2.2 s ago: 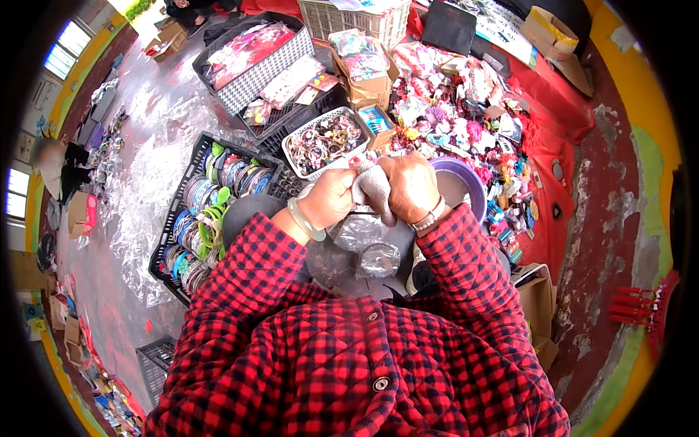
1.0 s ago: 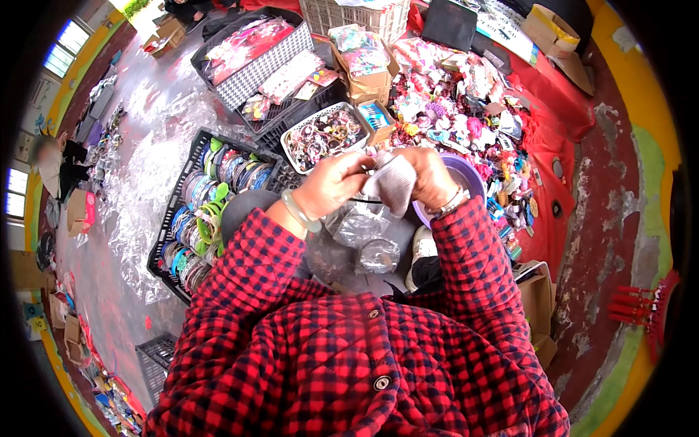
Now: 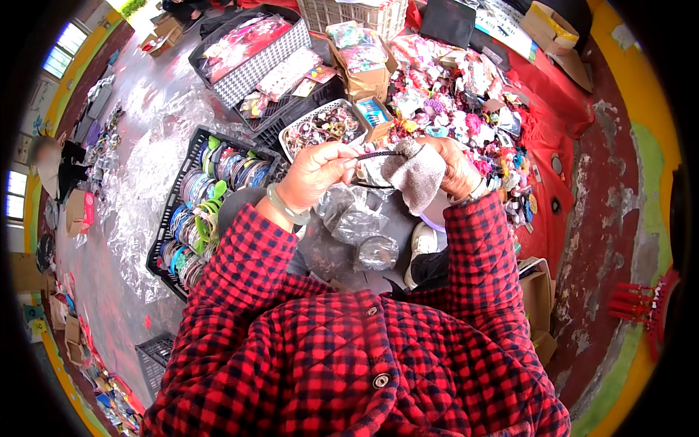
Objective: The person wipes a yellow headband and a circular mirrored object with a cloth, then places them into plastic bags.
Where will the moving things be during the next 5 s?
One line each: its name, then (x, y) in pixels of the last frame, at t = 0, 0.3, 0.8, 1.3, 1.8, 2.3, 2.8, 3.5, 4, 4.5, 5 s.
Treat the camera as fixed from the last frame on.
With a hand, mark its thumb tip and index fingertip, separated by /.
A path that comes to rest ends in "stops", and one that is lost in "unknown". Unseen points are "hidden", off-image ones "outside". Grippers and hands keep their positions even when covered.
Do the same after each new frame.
grey cloth: (416, 175) (379, 198) (428, 173) (389, 187) (416, 180) (412, 178) (403, 181) (417, 163) (405, 177) stops
thin black headband: (376, 168) (374, 167) (371, 165) (367, 178) (375, 167) (373, 166) (368, 179) (368, 167) (363, 163) (358, 172) (366, 171)
left hand: (351, 161)/(360, 162) (361, 179)/(370, 176) (341, 164)/(353, 157) (370, 180)/(376, 182) (345, 162)/(354, 164) (342, 162)/(353, 159) (365, 174)/(371, 181) (329, 159)/(340, 156) (325, 156)/(337, 147) (346, 170)/(356, 165) (340, 161)/(349, 170)
right hand: (408, 168)/(402, 157) (385, 183)/(378, 179) (433, 164)/(410, 147) (383, 183)/(377, 171) (421, 169)/(400, 157) (415, 169)/(397, 159) (399, 177)/(384, 169) (427, 154)/(412, 147) (405, 166)/(387, 153) (400, 175)/(384, 169) (395, 169)/(386, 166)

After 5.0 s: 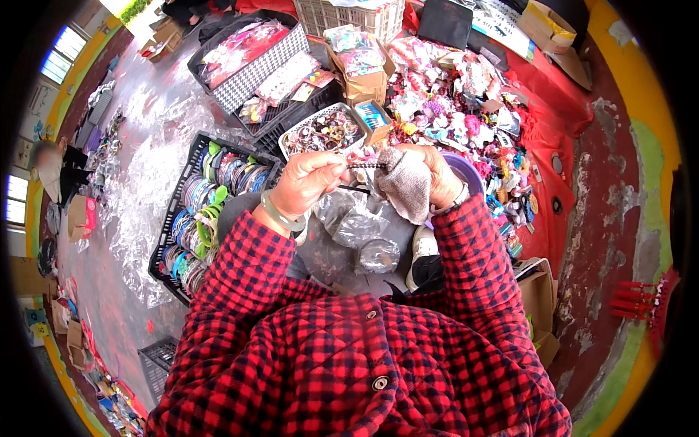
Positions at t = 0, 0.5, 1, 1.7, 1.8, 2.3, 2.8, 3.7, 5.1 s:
grey cloth: (404, 184) (393, 161) (418, 147) (448, 146) (447, 151) (414, 189) (454, 171) (491, 179) hidden
thin black headband: (364, 175) (358, 180) (359, 169) (204, 148) (194, 197) hidden hidden hidden hidden
clear plastic bag of dark headbands: (359, 225) (359, 225) (359, 225) (359, 225) (359, 225) (359, 225) (359, 225) (358, 225) (379, 123)
left hand: (338, 165)/(347, 174) (344, 167)/(348, 173) (314, 153)/(322, 161) (178, 179)/(188, 174) (176, 201)/(183, 193) (209, 244)/(209, 240) (199, 183)/(198, 186) (352, 228)/(346, 221) (331, 128)/(356, 123)
right hand: (393, 172)/(384, 169) (399, 146)/(390, 135) (421, 129)/(404, 125) (446, 138)/(440, 123) (463, 140)/(447, 123) (420, 168)/(405, 162) (467, 147)/(445, 135) (517, 152)/(501, 143) (412, 161)/(407, 143)

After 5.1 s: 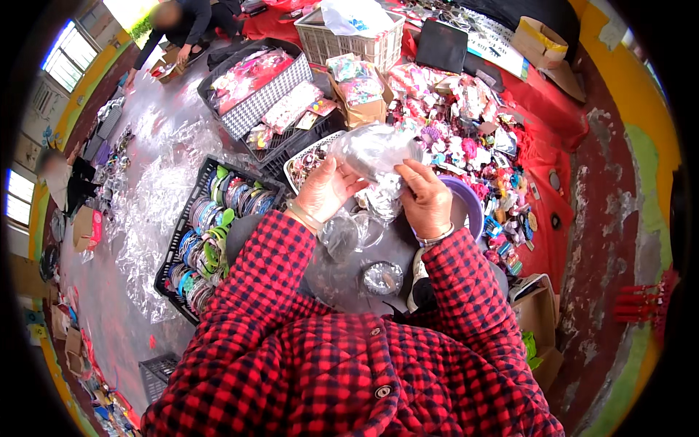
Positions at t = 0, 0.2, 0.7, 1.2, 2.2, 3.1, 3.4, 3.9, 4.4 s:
grey cloth: hidden (403, 221) (410, 220) (413, 227) (416, 228) (418, 226) (417, 234) (412, 246) (418, 241)
clear plastic bag of dark headbands: (375, 151) (367, 144) (385, 155) (373, 174) (386, 170) (389, 174) (380, 180) (373, 232) (370, 241)
left hand: (332, 155)/(355, 151) (337, 154)/(346, 140) (337, 160)/(347, 141) (334, 156)/(340, 151) (361, 193)/(372, 180) (369, 181)/(368, 177) (367, 181)/(366, 178) (367, 219)/(370, 212) (364, 230)/(364, 223)
right hand: (406, 185)/(401, 168) (412, 184)/(408, 161) (418, 170)/(411, 162) (411, 180)/(403, 171) (419, 176)/(412, 178) (414, 182)/(405, 188) (402, 190)/(393, 199) (389, 230)/(374, 190) (395, 226)/(388, 211)

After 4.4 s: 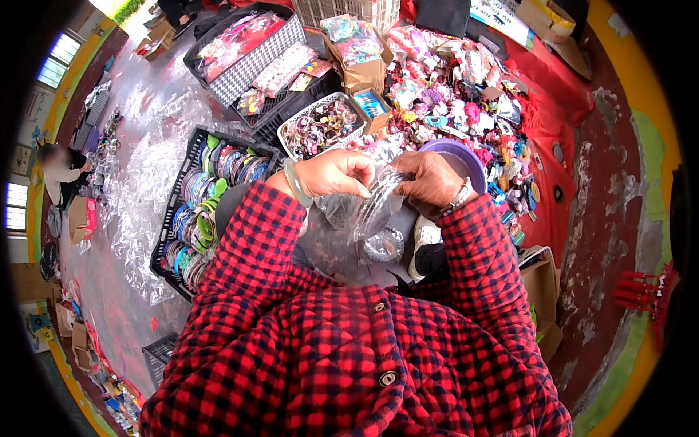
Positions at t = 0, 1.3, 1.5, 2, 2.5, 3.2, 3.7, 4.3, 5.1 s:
grey cloth: (424, 208) hidden hidden hidden hidden (430, 215) (427, 216) (423, 219) (422, 223)
clear plastic bag of dark headbands: (374, 208) (387, 215) (387, 215) (383, 184) (386, 223) (387, 218) stops
right hand: (400, 191)/(391, 175) (399, 197)/(412, 192) (399, 195)/(412, 188) (389, 189)/(394, 180) (390, 183)/(400, 193) (390, 178)/(400, 189) (389, 174)/(402, 189) (384, 178)/(396, 194) (381, 178)/(401, 185)

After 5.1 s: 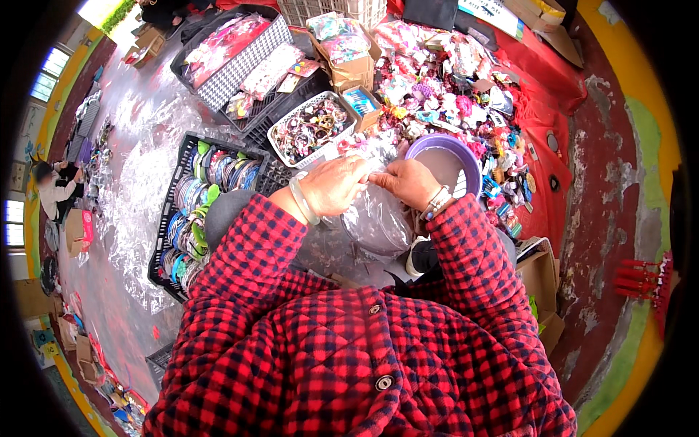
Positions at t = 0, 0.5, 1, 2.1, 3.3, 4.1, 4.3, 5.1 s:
grey cloth: (416, 222) (414, 227) (429, 214) (405, 207) (394, 212) (399, 208) (400, 211) (411, 205)
clear plastic bag of dark headbands: (378, 216) (374, 235) (366, 217) (369, 168) (364, 189) (378, 159) (377, 162) (384, 173)
left hand: (362, 184)/(360, 179) (354, 214)/(357, 208) (353, 215)/(357, 209) (362, 165)/(366, 176) (350, 156)/(358, 167) (363, 159)/(366, 166) (363, 165)/(364, 171) (356, 140)/(361, 153)
right hand: (373, 178)/(393, 184) (367, 195)/(379, 204) (397, 183)/(394, 171) (377, 174)/(398, 167) (374, 160)/(375, 170) (379, 168)/(390, 162) (377, 173)/(395, 167) (391, 161)/(397, 156)

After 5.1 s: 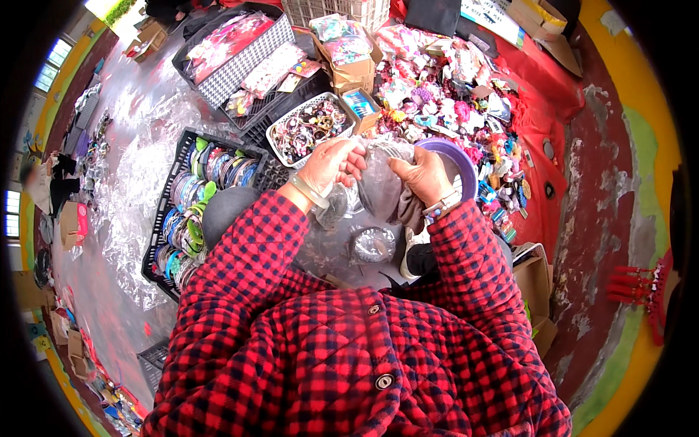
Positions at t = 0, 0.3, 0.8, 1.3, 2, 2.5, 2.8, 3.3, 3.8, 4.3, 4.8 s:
grey cloth: (408, 208) (404, 208) (430, 206) hidden hidden (434, 169) (459, 164) (399, 190) (411, 200) (411, 184) (406, 190)
clear plastic bag of dark headbands: (383, 175) (380, 176) (382, 188) (383, 198) (358, 144) (385, 134) (395, 132) (396, 99) (355, 120) (358, 124) (360, 125)
left hand: (357, 142)/(361, 154) (368, 151)/(362, 161) (350, 166)/(338, 172) (318, 126)/(319, 129) (336, 137)/(357, 132) (326, 148)/(340, 123) (326, 153)/(339, 125) (339, 142)/(343, 117) (321, 118)/(343, 117) (326, 123)/(336, 123) (324, 123)/(335, 127)
right hand: (390, 163)/(396, 158) (385, 165)/(392, 161) (397, 180)/(400, 161) (416, 172)/(406, 148) (374, 176)/(384, 151) (466, 127)/(462, 133) (492, 119)/(480, 122) (402, 137)/(398, 134) (392, 149)/(385, 152) (409, 135)/(403, 136) (398, 142)/(398, 137)

